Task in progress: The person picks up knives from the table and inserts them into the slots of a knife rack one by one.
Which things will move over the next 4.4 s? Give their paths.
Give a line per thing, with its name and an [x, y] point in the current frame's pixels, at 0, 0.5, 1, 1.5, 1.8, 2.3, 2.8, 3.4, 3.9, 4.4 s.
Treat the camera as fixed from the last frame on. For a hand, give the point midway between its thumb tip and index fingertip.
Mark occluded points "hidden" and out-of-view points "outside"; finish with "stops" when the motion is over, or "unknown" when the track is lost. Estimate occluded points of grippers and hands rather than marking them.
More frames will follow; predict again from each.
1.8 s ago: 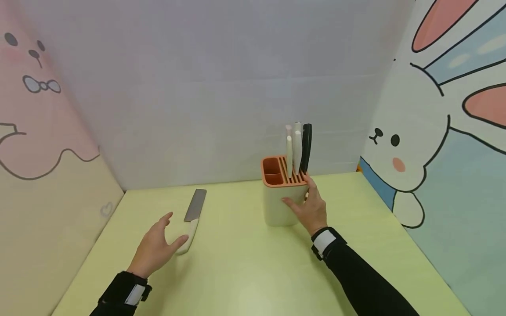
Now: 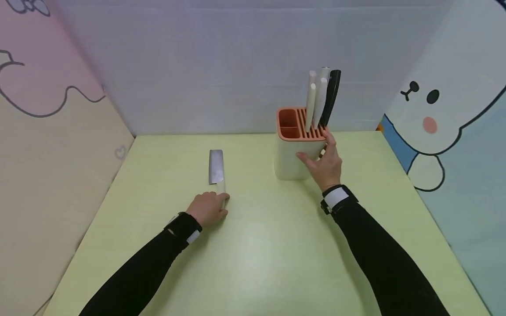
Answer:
cleaver with cream handle: [218, 183] [242, 194] [246, 192] [246, 192] [247, 192] [246, 189] [236, 164] [209, 128] [194, 135] [197, 117]
left hand: [227, 205] [256, 220] [254, 198] [252, 199] [252, 197] [250, 196] [244, 170] [210, 123] [191, 130] [198, 115]

